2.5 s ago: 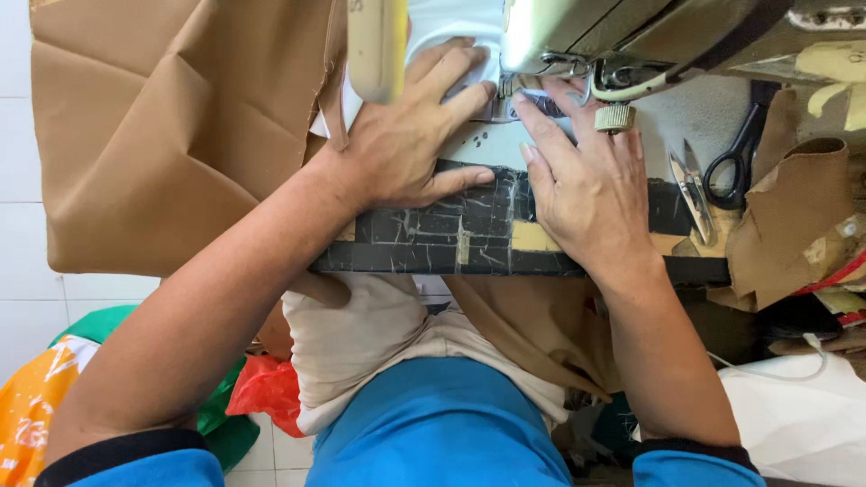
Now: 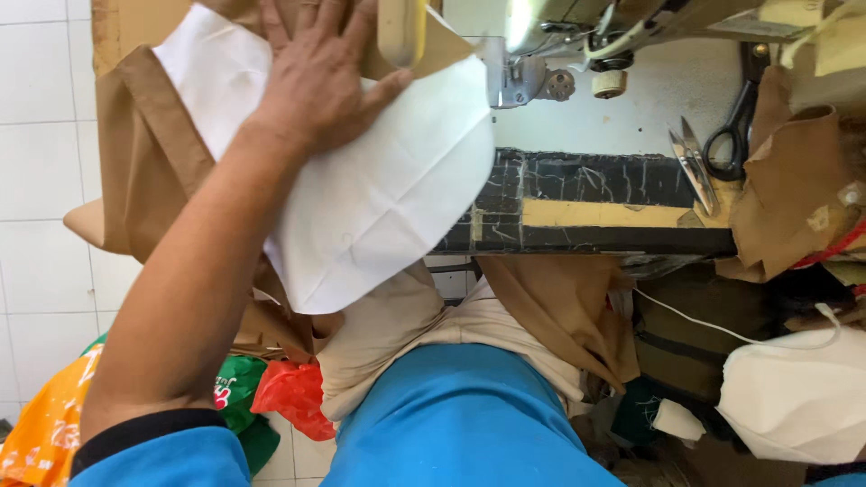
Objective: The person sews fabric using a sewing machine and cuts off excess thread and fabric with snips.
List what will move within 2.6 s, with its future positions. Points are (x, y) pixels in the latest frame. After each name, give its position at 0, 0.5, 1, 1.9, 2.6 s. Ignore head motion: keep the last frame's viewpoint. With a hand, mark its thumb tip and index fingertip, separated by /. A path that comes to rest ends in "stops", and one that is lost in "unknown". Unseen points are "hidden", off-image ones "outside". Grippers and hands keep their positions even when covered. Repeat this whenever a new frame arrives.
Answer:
brown fabric with white pocket lining: (318, 156) (297, 153) (217, 165) (245, 192) (253, 188)
small metal thread snips: (694, 168) (694, 168) (694, 168) (520, 176) hidden
left hand: (415, 69)/outside (368, 69)/outside (260, 100)/(202, 4) (324, 180)/(276, 95) (326, 182)/(274, 97)

